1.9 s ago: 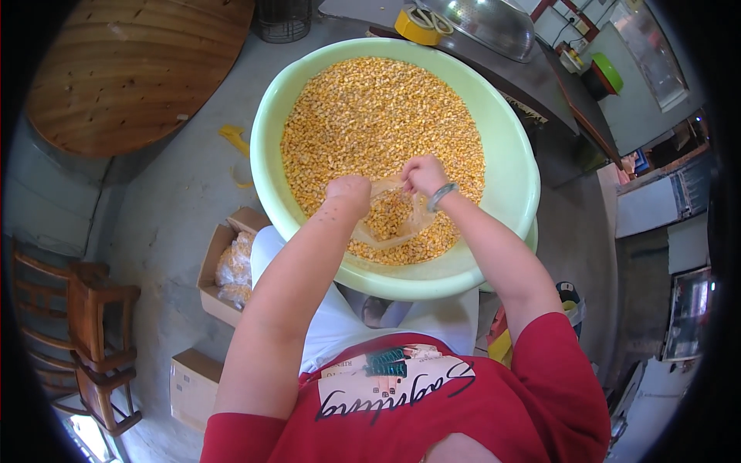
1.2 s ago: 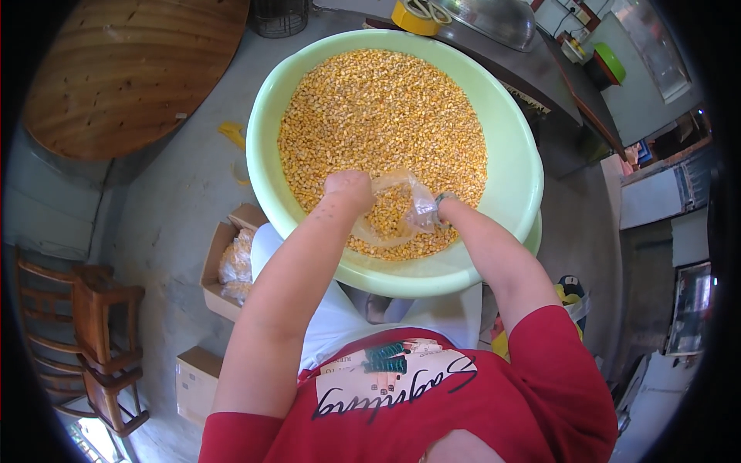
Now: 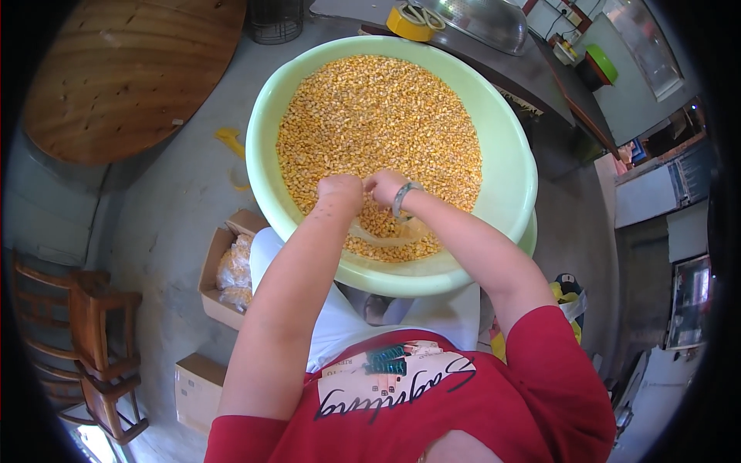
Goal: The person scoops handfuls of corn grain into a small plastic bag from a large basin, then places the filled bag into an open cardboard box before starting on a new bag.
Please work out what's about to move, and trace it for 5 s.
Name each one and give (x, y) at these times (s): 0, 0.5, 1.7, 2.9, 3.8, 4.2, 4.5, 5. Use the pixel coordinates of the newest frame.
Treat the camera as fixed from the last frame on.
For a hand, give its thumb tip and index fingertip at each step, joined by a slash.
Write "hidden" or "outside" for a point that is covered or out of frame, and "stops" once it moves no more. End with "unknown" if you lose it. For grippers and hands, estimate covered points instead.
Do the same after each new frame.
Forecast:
right hand: (373, 196)/(367, 195) (413, 162)/(407, 162) (389, 175)/(400, 189) (399, 199)/(402, 204) (373, 193)/(382, 200) (392, 186)/(386, 188) (422, 158)/(415, 159) (405, 220)/(412, 219)

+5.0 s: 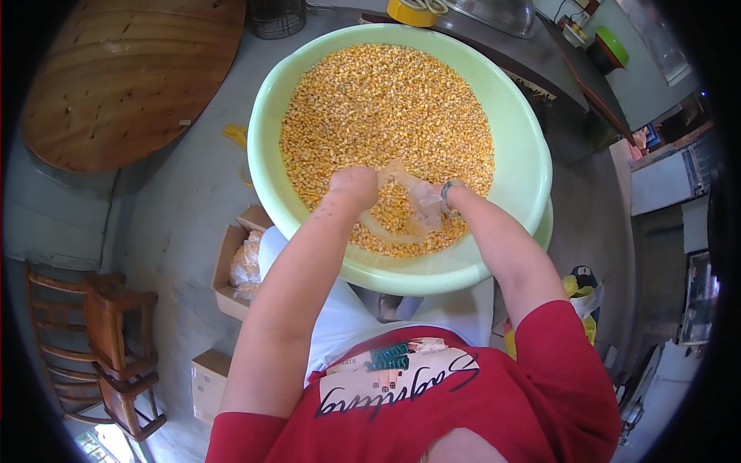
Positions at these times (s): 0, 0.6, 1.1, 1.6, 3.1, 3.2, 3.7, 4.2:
right hand: (420, 211)/(427, 211) (434, 141)/(440, 153) (392, 183)/(396, 191) (415, 179)/(409, 183) (438, 178)/(441, 184) (441, 155)/(446, 167) (387, 195)/(400, 202) (436, 156)/(428, 159)

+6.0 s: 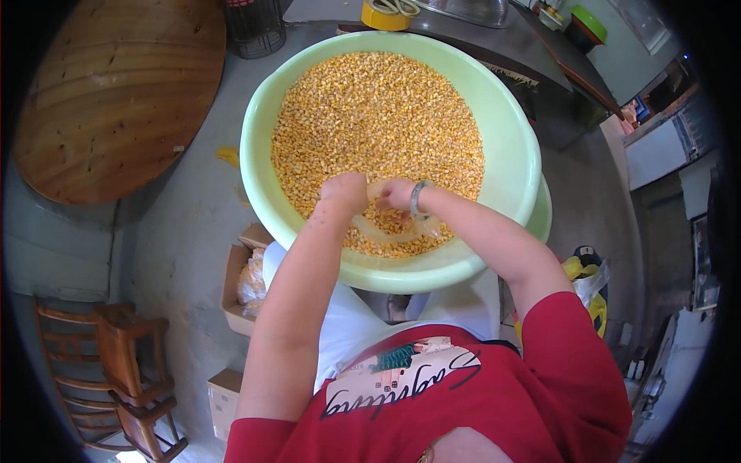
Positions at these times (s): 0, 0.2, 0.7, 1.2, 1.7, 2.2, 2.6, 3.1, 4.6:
small clear plastic bag of corn: (391, 218) (392, 212) (387, 202) (392, 197) (382, 216) (381, 218) (389, 230) (376, 217) (392, 236)
left hand: (358, 203)/(356, 194) (359, 202)/(355, 196) (351, 199)/(349, 194) (348, 177)/(345, 173) (336, 182)/(329, 179) (377, 188)/(373, 172) (397, 209)/(386, 210) (355, 184)/(352, 173) (393, 214)/(393, 175)
right hand: (379, 199)/(382, 206) (396, 176)/(393, 176) (424, 186)/(427, 191) (432, 164)/(432, 171) (415, 176)/(412, 176) (422, 193)/(417, 192) (408, 199)/(396, 184) (385, 174)/(374, 182) (386, 191)/(382, 204)

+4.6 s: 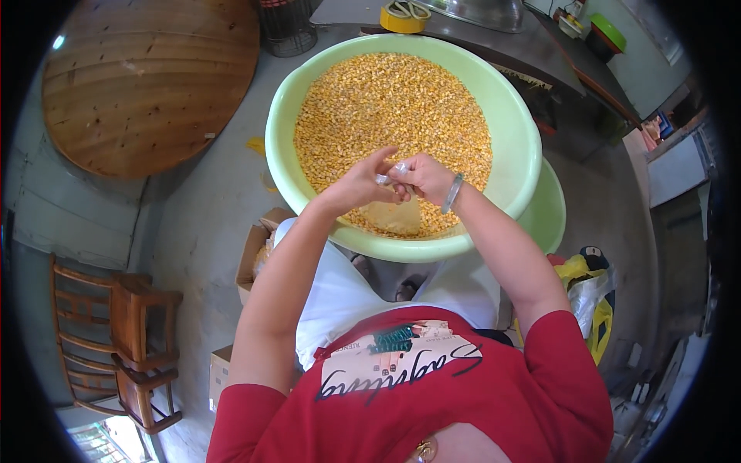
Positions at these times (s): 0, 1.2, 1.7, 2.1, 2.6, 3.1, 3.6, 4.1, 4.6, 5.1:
small clear plastic bag of corn: (394, 212) (392, 209) (393, 210) (391, 203) (390, 210) (393, 208) (395, 210) (388, 200) (354, 147) (222, 225)
left hand: (395, 191)/(398, 157) (389, 184)/(386, 184) (393, 183)/(401, 178) (379, 171)/(379, 168) (364, 176)/(365, 174) (389, 169)/(395, 159) (397, 196)/(396, 186) (395, 185)/(390, 183) (357, 137)/(355, 138) (216, 200)/(221, 204)
right hand: (390, 170)/(387, 183) (390, 183)/(392, 178) (394, 175)/(397, 172) (399, 173)/(399, 171) (407, 206)/(404, 203) (393, 179)/(391, 175) (398, 173)/(396, 173) (424, 137)/(419, 138) (423, 140)/(418, 143) (411, 154)/(407, 158)

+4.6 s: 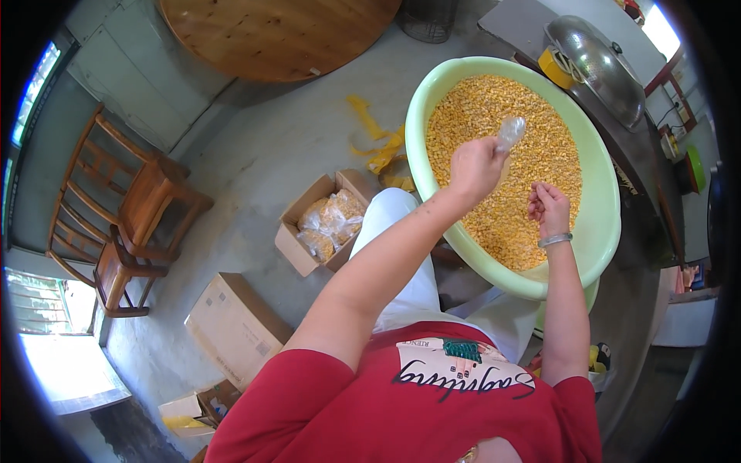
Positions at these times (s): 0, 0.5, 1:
small clear plastic bag of corn: (496, 160) (327, 159) (316, 229)
left hand: (504, 153)/(498, 153) (335, 131)/(335, 138) (312, 212)/(312, 214)
right hand: (540, 185)/(534, 185) (526, 191)/(521, 193) (525, 197)/(520, 198)

